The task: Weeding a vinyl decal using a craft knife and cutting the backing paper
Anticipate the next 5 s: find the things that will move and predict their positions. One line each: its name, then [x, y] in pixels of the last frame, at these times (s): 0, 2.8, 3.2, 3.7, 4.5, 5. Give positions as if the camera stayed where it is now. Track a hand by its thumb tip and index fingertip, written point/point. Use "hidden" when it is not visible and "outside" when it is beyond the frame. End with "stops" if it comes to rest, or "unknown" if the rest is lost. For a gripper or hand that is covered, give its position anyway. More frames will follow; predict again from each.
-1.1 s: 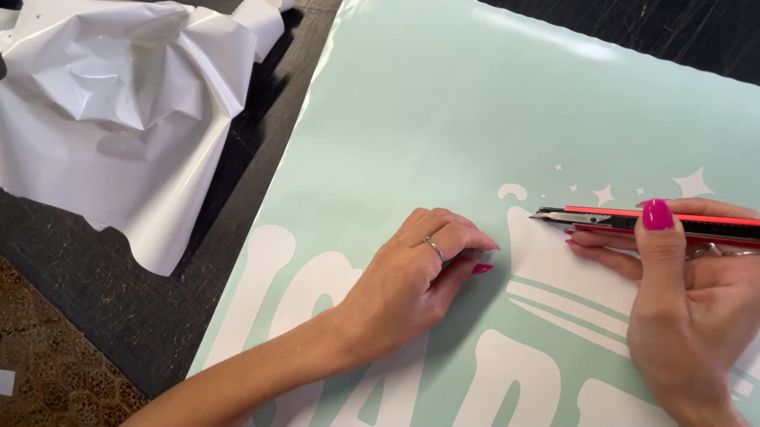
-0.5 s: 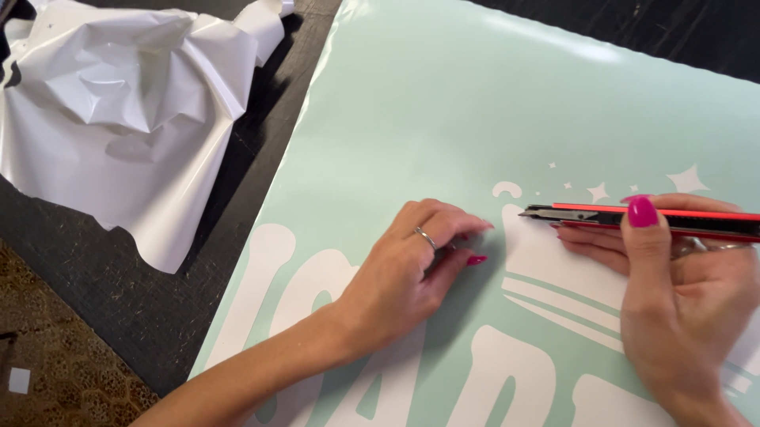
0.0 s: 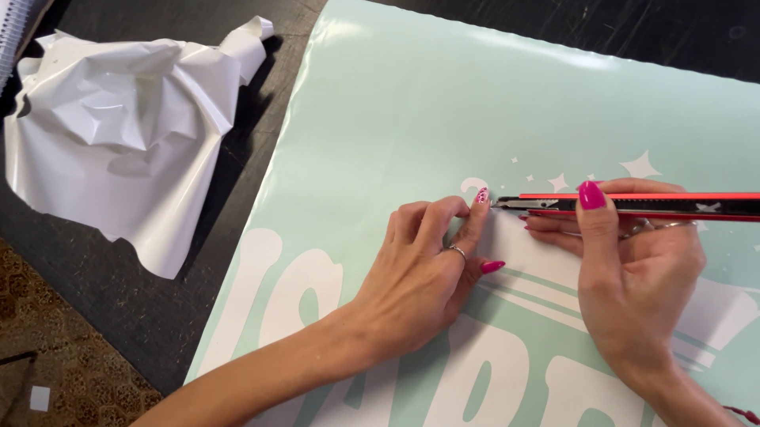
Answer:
red and black craft knife: [635, 206] hidden outside outside outside outside
small wad of white vinyl scraps: hidden [503, 266] [542, 274] hidden hidden hidden
left hand: [479, 256]/[485, 197] [491, 273]/[512, 276] [548, 285]/[539, 292] [613, 300]/[627, 271] [608, 257]/[653, 209] [603, 261]/[671, 216]

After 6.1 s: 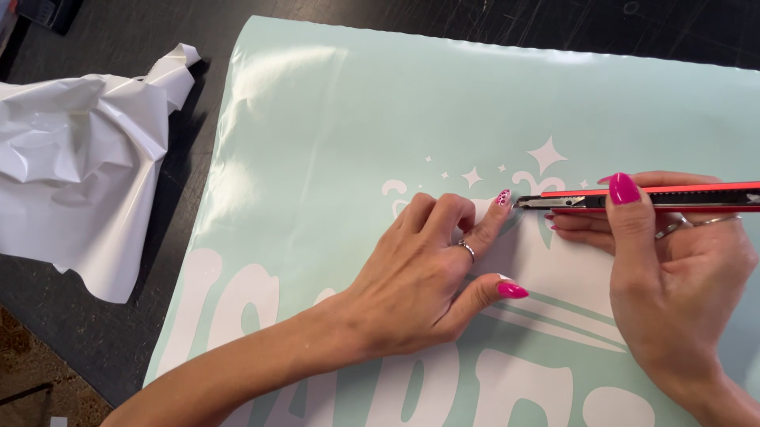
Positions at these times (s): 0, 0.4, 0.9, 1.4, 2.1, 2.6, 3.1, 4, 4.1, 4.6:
red and black craft knife: [653, 199] [655, 196] [655, 199] [679, 187] [679, 185] outside outside outside stops
small wad of white vinyl scraps: hidden hidden hidden hidden [517, 211] [472, 218] [496, 297] [564, 334] [585, 326] [594, 318]
left hand: [511, 284]/[508, 198] [503, 269]/[508, 203] [506, 266]/[512, 203] [507, 239]/[527, 192] [517, 234]/[523, 203] [481, 230]/[474, 237] [494, 287]/[539, 238] [570, 330]/[587, 247] [589, 327]/[605, 239] [598, 319]/[611, 237]
right hand: [621, 176]/[602, 208] [619, 178]/[591, 245] [615, 178]/[587, 234] [625, 165]/[591, 205] [646, 162]/[608, 184] outside outside [755, 218]/[726, 236] [753, 220]/[717, 240] [747, 220]/[709, 243]

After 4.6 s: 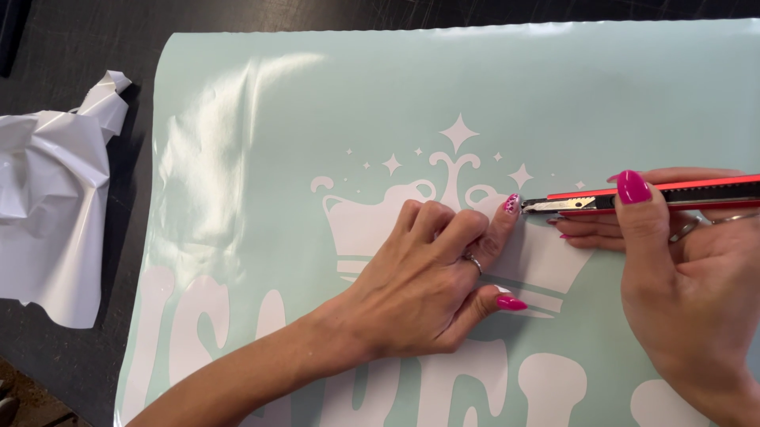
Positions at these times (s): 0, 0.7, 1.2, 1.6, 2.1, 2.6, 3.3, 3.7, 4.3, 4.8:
red and black craft knife: [660, 197] [664, 199] [664, 197] [660, 199] [660, 199] [682, 196] [670, 206] [712, 181] [719, 249] [713, 247]
small wad of white vinyl scraps: [502, 289] [457, 274] hidden hidden hidden [484, 228] [491, 231] [469, 265] [397, 297] [381, 306]
left hand: [503, 291]/[514, 208] [468, 278]/[481, 198] [475, 257]/[497, 191] [477, 267]/[499, 200] [484, 250]/[516, 189] [457, 243]/[489, 222] [474, 235]/[479, 235] [460, 271]/[473, 221] [397, 267]/[408, 280] [383, 282]/[417, 263]
right hand: [630, 175]/[608, 202] [627, 174]/[609, 199] [620, 181]/[604, 235] [627, 178]/[611, 196] [620, 186]/[603, 255] [660, 170]/[640, 189] [607, 193]/[601, 225] [733, 163]/[687, 161] [722, 224]/[698, 230] [733, 225]/[706, 231]

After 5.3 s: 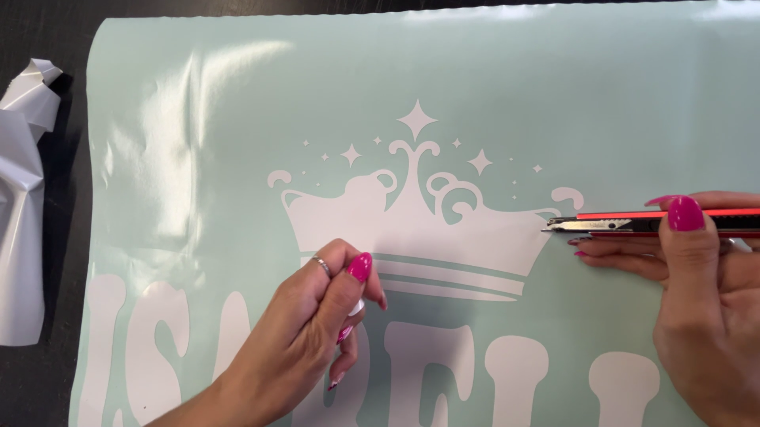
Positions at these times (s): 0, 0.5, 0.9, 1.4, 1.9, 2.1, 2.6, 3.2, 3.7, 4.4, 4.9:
red and black craft knife: [679, 223] [687, 221] [677, 220] [681, 222] [719, 222] [728, 224] [711, 226] [713, 228] [712, 225] [694, 231] [643, 247]
small wad of white vinyl scraps: [356, 307] [361, 280] [365, 257] [450, 237] [529, 219] [536, 218] [539, 211] [539, 212] [539, 203] [436, 200] [425, 224]
left hand: [361, 260]/[370, 308] [411, 244]/[400, 293] [371, 208]/[402, 263] [443, 214]/[487, 216] [523, 232]/[535, 236] [520, 226]/[529, 235] [518, 228]/[522, 236] [526, 224]/[532, 232] [535, 214]/[521, 222] [439, 226]/[441, 239] [430, 249]/[441, 254]
right hand: [692, 197]/[665, 207] [683, 195]/[658, 211] [680, 192]/[662, 204] [653, 199]/[627, 222] [713, 196]/[676, 220] [734, 203]/[706, 211] [681, 203]/[664, 219] [693, 202]/[659, 222] [713, 200]/[673, 217] [704, 212]/[680, 215] [613, 236]/[607, 232]

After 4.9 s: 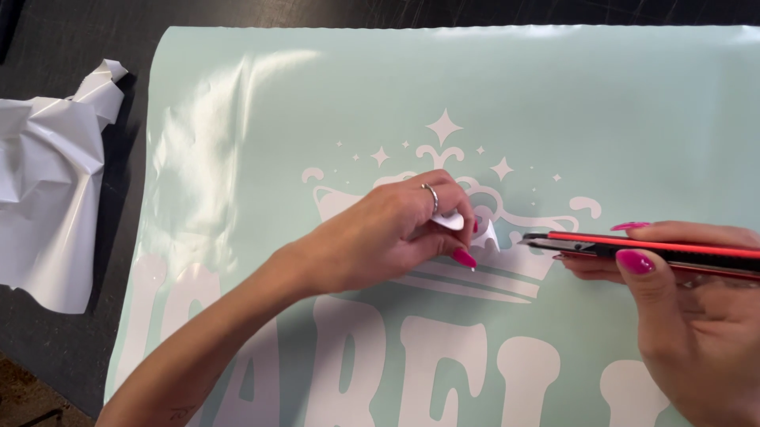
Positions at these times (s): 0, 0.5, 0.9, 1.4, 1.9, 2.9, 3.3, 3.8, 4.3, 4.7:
red and black craft knife: [663, 254] [650, 260] [648, 260] [651, 260] [637, 259] [668, 263] [660, 254] stops
small wad of white vinyl scraps: [450, 221] [464, 254] [463, 250] [446, 237] [416, 228] [351, 181] [387, 225] [357, 224] hidden hidden
left hand: [454, 245]/[464, 249] [447, 252]/[478, 259] [448, 251]/[476, 255] [417, 240]/[456, 247] [403, 237]/[425, 240] [399, 214]/[386, 211] [416, 223]/[426, 259] [380, 219]/[424, 218] [452, 286]/[487, 245] [506, 326]/[519, 242]
right hand: [633, 242]/[628, 238] [621, 244]/[613, 248] [613, 247]/[603, 254] [609, 247]/[606, 247] [603, 253]/[603, 249] [672, 244]/[661, 242] [652, 231]/[628, 244] [642, 229]/[621, 245] [647, 224]/[633, 241] [640, 224]/[607, 262]

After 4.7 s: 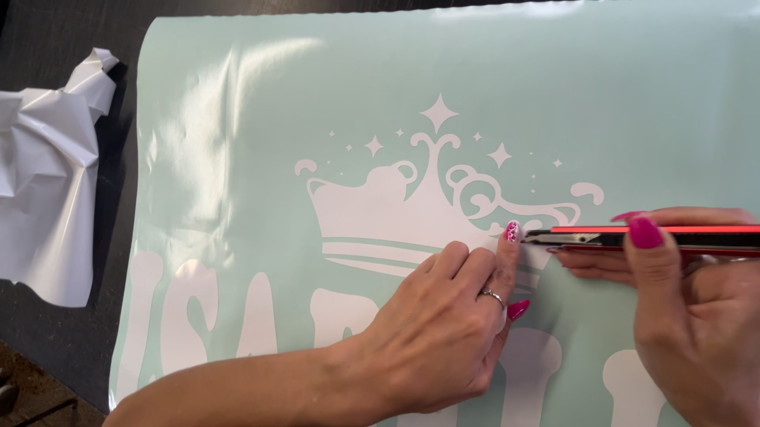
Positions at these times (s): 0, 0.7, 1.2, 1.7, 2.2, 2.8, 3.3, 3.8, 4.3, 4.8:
red and black craft knife: [665, 240] [671, 238] [647, 326] [616, 183] [549, 173] [545, 194] [543, 195] [545, 189] stops
small wad of white vinyl scraps: hidden hidden [463, 329] [403, 302] [356, 282] [403, 290] [417, 282] [419, 281] [408, 280] [416, 276]
left hand: [502, 319]/[514, 233] [505, 319]/[517, 235] [502, 336]/[485, 333] [323, 332]/[317, 342] [370, 274]/[373, 250] [427, 296]/[417, 206] [438, 287]/[434, 201] [436, 285]/[436, 198] [428, 283]/[424, 199] [433, 280]/[433, 197]
right hand: [641, 214]/[606, 253] [636, 218]/[635, 225] [693, 252]/[672, 289] [653, 172]/[623, 159] [566, 154]/[549, 159] [548, 170]/[533, 182] [553, 169]/[532, 191] [536, 164]/[529, 177] [542, 157]/[532, 178] [528, 160]/[521, 184]

